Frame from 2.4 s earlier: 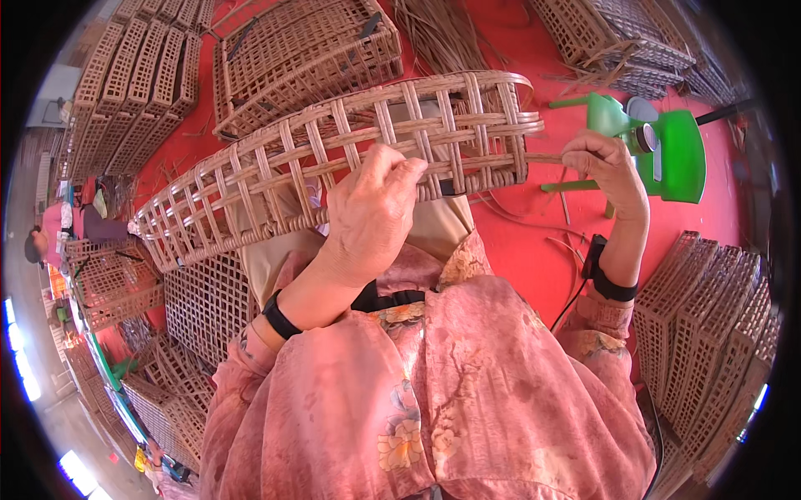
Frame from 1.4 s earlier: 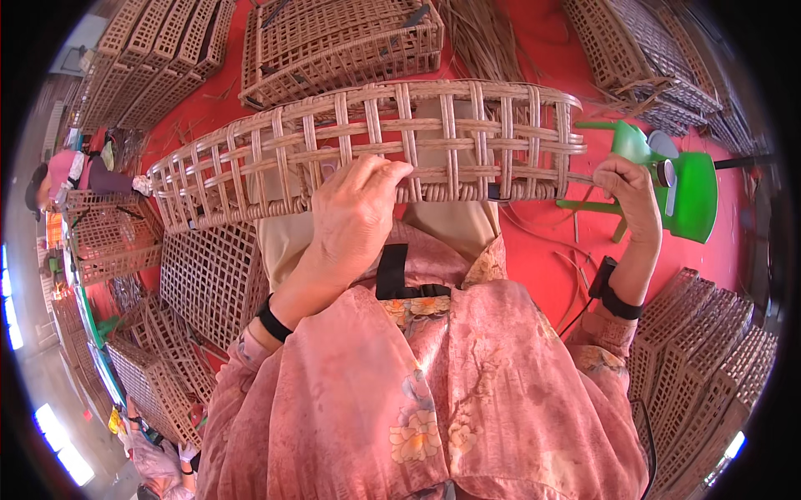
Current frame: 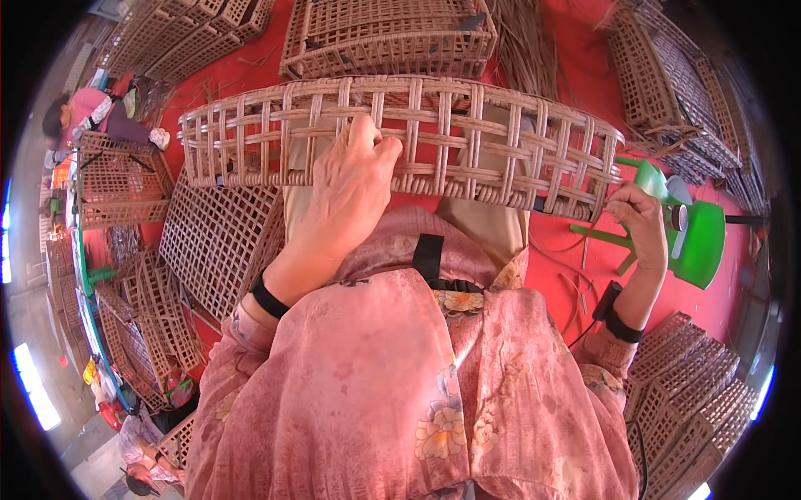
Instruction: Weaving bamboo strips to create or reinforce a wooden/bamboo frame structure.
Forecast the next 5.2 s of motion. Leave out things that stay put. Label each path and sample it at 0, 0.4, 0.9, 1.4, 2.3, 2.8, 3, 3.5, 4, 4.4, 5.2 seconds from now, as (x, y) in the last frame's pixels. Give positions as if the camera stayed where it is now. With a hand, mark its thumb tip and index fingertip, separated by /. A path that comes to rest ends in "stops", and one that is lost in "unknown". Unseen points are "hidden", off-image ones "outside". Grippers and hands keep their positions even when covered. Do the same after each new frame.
woven lattice basket frame: (407, 137) (397, 135) (385, 133) (362, 132) (332, 131) (329, 128) (323, 127) (312, 129) (297, 128) (294, 126) (297, 119)
long flat bamboo weaving strip: (603, 206) (600, 219) (590, 236) (331, 161) (377, 186) (361, 177) (343, 162) (321, 160) (290, 161) (279, 161) (240, 161)
left hand: (380, 159)/(388, 151) (361, 166)/(371, 144) (368, 161)/(378, 139) (253, 178)/(251, 169) (331, 162)/(338, 150) (306, 160)/(301, 147) (284, 162)/(282, 151) (277, 161)/(271, 148) (241, 163)/(232, 156) (235, 171)/(227, 154) (204, 167)/(196, 163)
right hand: (609, 204)/(611, 207) (608, 204)/(611, 206) (614, 206)/(613, 204) (542, 159)/(548, 127) (421, 216)/(420, 222) (412, 195)/(413, 205) (392, 178)/(396, 178) (373, 169)/(380, 169) (358, 171)/(365, 168) (343, 163)/(354, 162) (347, 183)/(350, 153)

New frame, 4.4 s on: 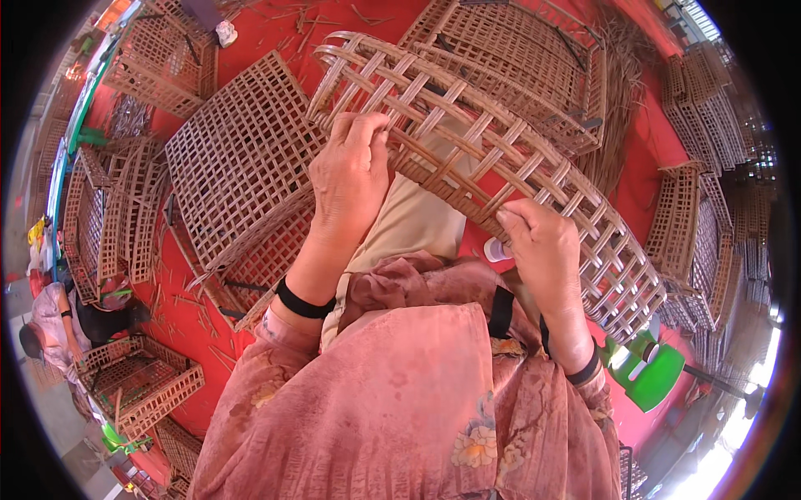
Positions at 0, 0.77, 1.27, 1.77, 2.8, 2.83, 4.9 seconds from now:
woven lattice basket frame: (503, 160) (500, 151) (482, 151) (475, 145) (477, 133) (476, 132) (592, 126)
long flat bamboo weaving strip: (444, 169) (384, 130) (218, 97) (379, 142) (362, 122) (361, 122) (453, 88)
left hand: (382, 141)/(389, 117) (332, 105)/(327, 94) (134, 102)/(129, 105) (353, 108)/(352, 97) (331, 102)/(334, 87) (329, 103)/(332, 87) (496, 29)/(468, 48)
right hand: (503, 215)/(507, 217) (499, 235)/(512, 209) (295, 134)/(299, 88) (390, 183)/(389, 189) (379, 137)/(383, 148) (376, 135)/(381, 145) (511, 76)/(511, 47)

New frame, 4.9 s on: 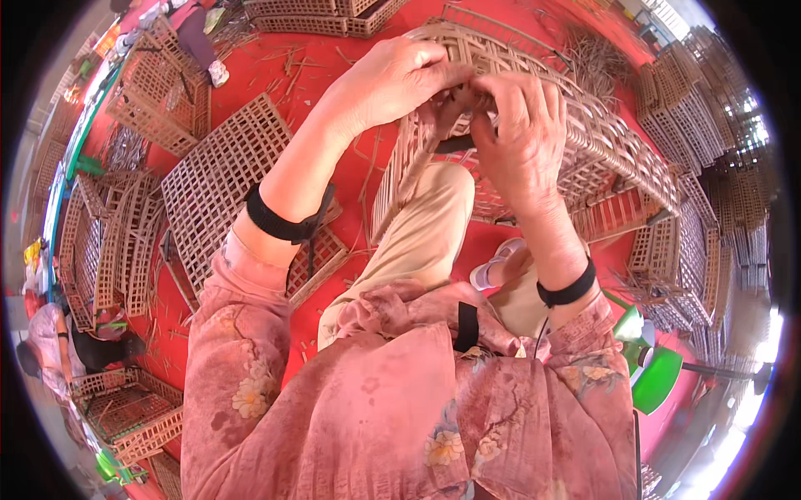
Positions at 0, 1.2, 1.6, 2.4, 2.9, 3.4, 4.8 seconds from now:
woven lattice basket frame: (551, 144) (563, 164) (583, 158) (541, 173) (525, 172) (518, 176) (520, 176)
long flat bamboo weaving strip: (432, 125) (519, 200) (491, 189) (318, 148) (324, 132) (343, 135) (331, 177)
left hand: (465, 71)/(443, 90) (395, 196)/(387, 201) (381, 188)/(374, 192) (341, 159)/(367, 150) (328, 156)/(313, 142) (346, 173)/(356, 140) (424, 211)/(436, 181)
right hand: (480, 111)/(478, 86) (703, 154)/(714, 128) (685, 180)/(702, 130) (361, 152)/(379, 104) (382, 179)/(378, 145) (385, 168)/(383, 152) (460, 206)/(461, 187)

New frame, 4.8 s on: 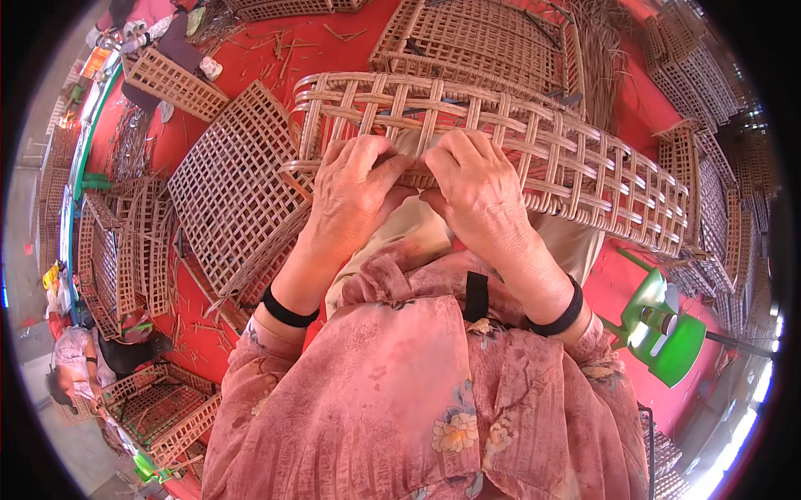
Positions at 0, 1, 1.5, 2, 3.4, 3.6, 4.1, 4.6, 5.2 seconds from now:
woven lattice basket frame: (501, 150) (518, 155) (521, 161) (522, 197) (568, 231) (576, 231) (590, 241) (603, 244) (597, 239)
long flat bamboo weaving strip: (294, 175) (316, 186) (337, 188) hidden hidden hidden hidden hidden hidden
left hand: (402, 194)/(409, 162) (477, 206)/(497, 176) (466, 218)/(484, 199) (467, 245)/(492, 208) (539, 277)/(565, 270) (543, 280)/(567, 272) (587, 295)/(615, 283) (581, 294)/(610, 288) (602, 305)/(633, 296)
right hand: (439, 186)/(435, 167) (517, 201)/(522, 181) (507, 222)/(519, 211) (535, 267)/(545, 245) (584, 294)/(591, 289) (580, 300)/(591, 285) (614, 303)/(626, 290) (609, 304)/(622, 297) (635, 316)/(647, 297)

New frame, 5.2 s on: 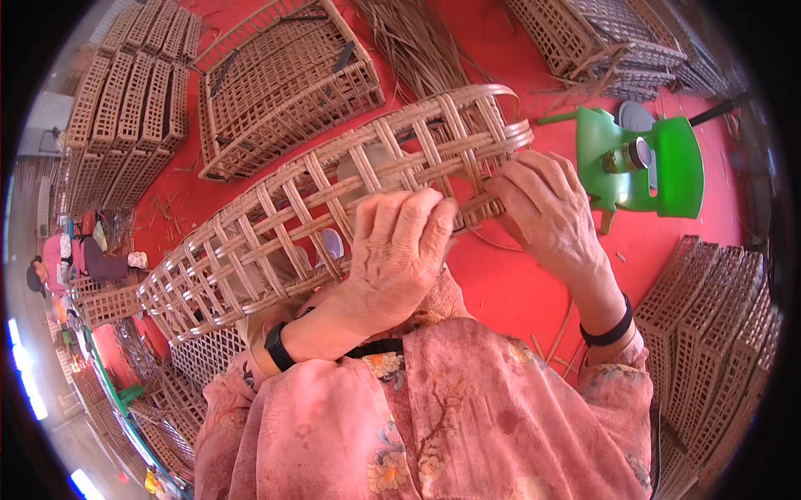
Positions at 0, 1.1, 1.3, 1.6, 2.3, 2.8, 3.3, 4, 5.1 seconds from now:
woven lattice basket frame: (332, 206) (316, 221) (330, 207) (343, 204) (303, 184) (357, 89) (358, 86) (392, 130) (425, 146)
bunch of loose bamboo strips: hidden hidden hidden hidden (438, 97) (354, 85) (318, 80) (354, 139) (321, 225)
left hand: (441, 243)/(455, 206) (475, 232)/(473, 211) (462, 228)/(473, 197) (461, 223)/(486, 183) (330, 338)/(297, 314) (214, 262)/(176, 249) (246, 227)/(198, 211) (270, 270)/(226, 236) (208, 265)/(197, 263)
right hand: (507, 212)/(496, 180) (503, 198)/(504, 175) (524, 214)/(536, 191) (484, 198)/(478, 188) (495, 139)/(465, 124) (414, 107)/(390, 96) (398, 91)/(383, 98) (449, 161)/(430, 141) (473, 190)/(451, 170)

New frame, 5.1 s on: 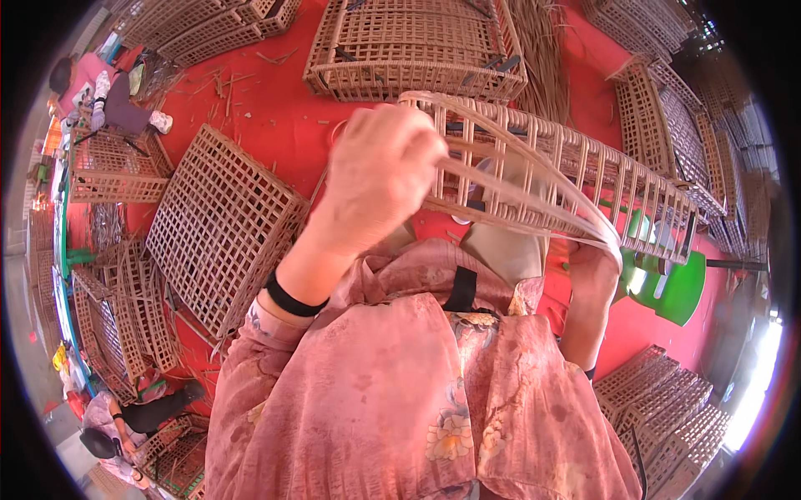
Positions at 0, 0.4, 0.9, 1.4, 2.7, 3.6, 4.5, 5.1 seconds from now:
bunch of loose bamboo strips: (538, 194) (551, 175) (564, 186) (544, 173) (660, 270) (474, 144) (417, 161) (464, 181)
left hand: (418, 154)/(422, 144) (231, 159)/(252, 165) (486, 94)/(495, 74) (317, 75)/(310, 84) (632, 227)/(599, 224) (354, 152)/(342, 116) (356, 168)/(347, 184) (428, 163)/(441, 187)
right hand: (609, 231)/(599, 211) (603, 233)/(588, 216) (604, 234)/(590, 217) (605, 234)/(585, 221) (692, 302)/(696, 284) (408, 127)/(365, 140) (547, 150)/(541, 129) (492, 159)/(470, 153)

